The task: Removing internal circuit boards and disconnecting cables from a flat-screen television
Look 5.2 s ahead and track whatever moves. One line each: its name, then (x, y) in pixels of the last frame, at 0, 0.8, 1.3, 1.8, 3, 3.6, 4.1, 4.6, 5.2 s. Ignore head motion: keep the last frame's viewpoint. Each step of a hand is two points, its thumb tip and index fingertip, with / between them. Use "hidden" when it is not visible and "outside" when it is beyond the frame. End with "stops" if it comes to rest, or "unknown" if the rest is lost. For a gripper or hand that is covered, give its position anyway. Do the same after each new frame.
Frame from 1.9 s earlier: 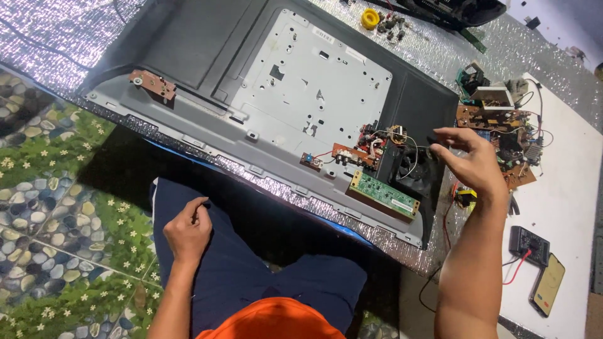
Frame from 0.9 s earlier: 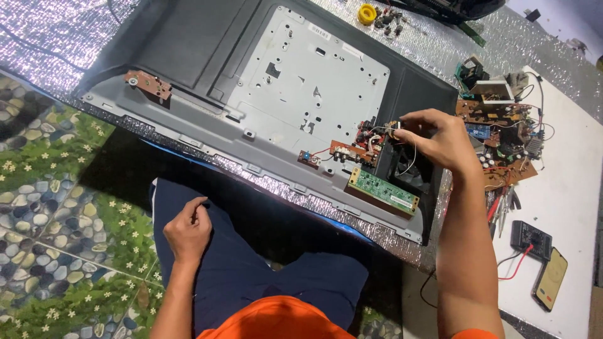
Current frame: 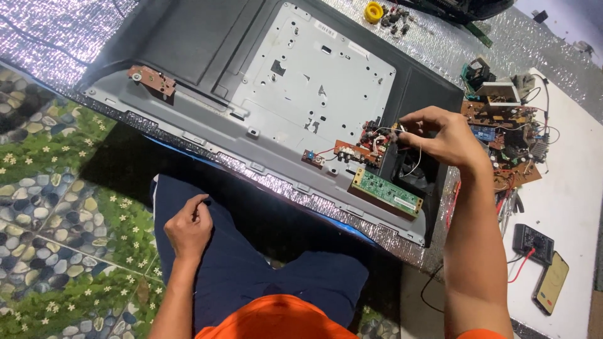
small round wired board with metal shaft: (398, 133) (400, 140) (394, 126) (410, 113) (460, 99) (436, 128) (429, 115) (447, 129) (437, 105)
small round wired board with metal shaft: hidden hidden hidden hidden (419, 101) (422, 120) (424, 134) stops
right hand: (403, 138)/(405, 121) (405, 147)/(403, 132) (394, 136)/(398, 120) (408, 121)/(413, 105) (462, 106)/(467, 103) (445, 124)/(460, 129) (441, 133)/(435, 117) (450, 138)/(448, 124) (456, 124)/(446, 105)

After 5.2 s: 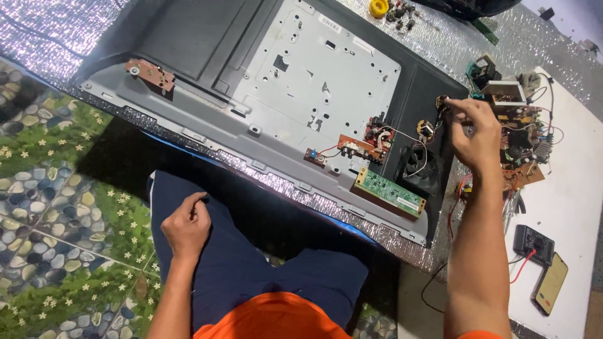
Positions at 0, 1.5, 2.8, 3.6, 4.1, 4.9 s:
small round wired board with metal shaft: (442, 103) (423, 90) (423, 90) (423, 90) (412, 78) (413, 76)
small round wired board with metal shaft: (426, 129) (449, 139) (459, 121) (452, 96) (434, 85) (446, 97)
right hand: (459, 122)/(449, 102) (449, 151)/(446, 131) (451, 127)/(457, 112) (445, 100)/(452, 88) (418, 86)/(424, 72) (450, 108)/(453, 91)

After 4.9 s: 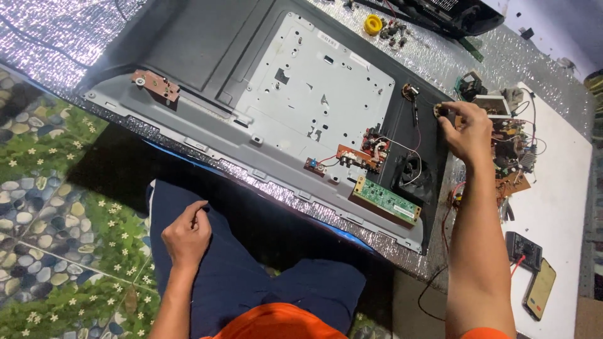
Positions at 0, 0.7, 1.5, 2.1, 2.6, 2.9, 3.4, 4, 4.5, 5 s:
small round wired board with metal shaft: (409, 91) (396, 89) (409, 90) (409, 90) (409, 90) (411, 91) (414, 92) (407, 88) (407, 88) hidden
small round wired board with metal shaft: (440, 111) (440, 110) (440, 108) (443, 108) (446, 111) (444, 111) (446, 110) (426, 117) (421, 126) (420, 133)
left hand: (196, 212)/(202, 204) (191, 210)/(204, 207) (204, 213)/(208, 198) (394, 92)/(404, 61) (430, 82)/(414, 62) (429, 90)/(419, 73) (414, 99)/(411, 83) (401, 122)/(388, 119) (412, 107)/(397, 92) (419, 93)/(398, 89)
right hand: (444, 122)/(446, 106) (400, 103)/(408, 83) (452, 110)/(457, 93) (444, 119)/(456, 102) (446, 120)/(455, 105) (443, 120)/(455, 105) (446, 120)/(455, 105) (431, 124)/(434, 109) (428, 137)/(429, 122) (430, 142)/(429, 128)

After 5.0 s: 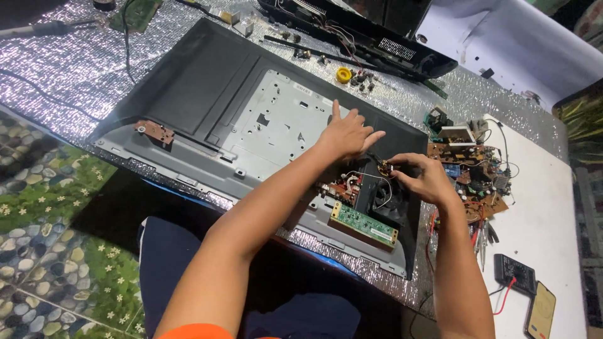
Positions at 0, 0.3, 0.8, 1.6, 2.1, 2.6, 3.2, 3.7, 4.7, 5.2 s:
small round wired board with metal shaft: hidden hidden hidden (367, 130) (367, 125) (369, 129) (368, 140) (357, 151) stops
small round wired board with metal shaft: (385, 168) (386, 167) (388, 158) (391, 137) (391, 133) (391, 137) (388, 149) (383, 161) (374, 133) (369, 132)
left hand: (379, 134)/(365, 131) (382, 140)/(369, 137) (363, 142)/(366, 132) (360, 117)/(359, 121) (358, 110)/(358, 113) (361, 117)/(362, 119) (364, 123)/(365, 124) (353, 149)/(346, 142) (347, 150)/(362, 143) (356, 148)/(355, 140)
right hand: (395, 175)/(393, 163) (395, 175)/(392, 162) (397, 165)/(395, 153) (399, 143)/(398, 133) (400, 138)/(397, 128) (398, 141)/(397, 130) (398, 154)/(395, 144) (395, 168)/(391, 157) (386, 138)/(380, 129) (381, 137)/(375, 125)

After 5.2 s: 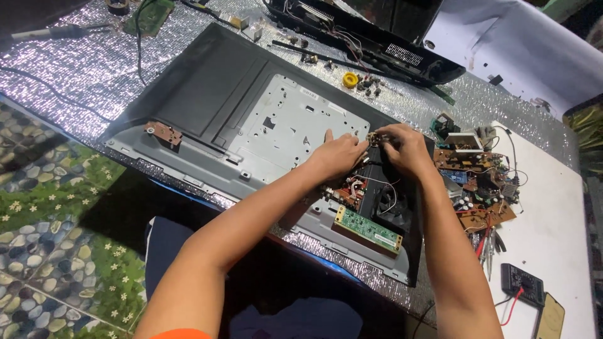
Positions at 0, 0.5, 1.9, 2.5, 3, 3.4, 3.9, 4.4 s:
small round wired board with metal shaft: (364, 158) (360, 161) (351, 162) stops
small round wired board with metal shaft: (374, 138) (366, 137) (357, 134) (360, 140) (356, 146) (353, 149) (351, 149) (348, 145)
left hand: (361, 155)/(360, 147) (340, 154)/(353, 155) (155, 249)/(154, 239) (158, 248)/(154, 236) stops
right hand: (386, 145)/(379, 132) (379, 139)/(373, 130) (363, 133)/(369, 131) (369, 141)/(369, 134) (367, 147)/(363, 141) (367, 153)/(360, 145) (361, 152)/(357, 140) (356, 152)/(349, 141)

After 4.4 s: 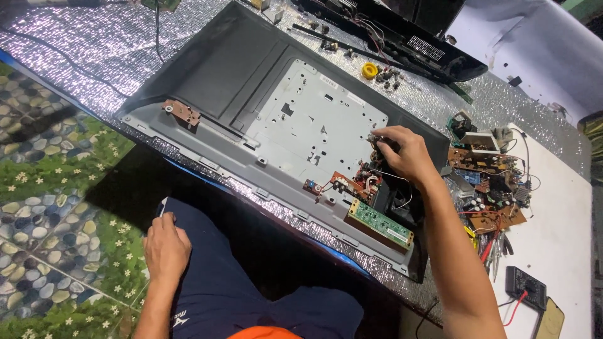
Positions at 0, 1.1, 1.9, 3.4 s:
left hand: (177, 228)/(172, 217) (177, 227)/(173, 218) (175, 228)/(172, 220) (192, 228)/(194, 220)
right hand: (381, 146)/(375, 134) (390, 160)/(384, 148) (394, 156)/(391, 148) (326, 172)/(328, 169)

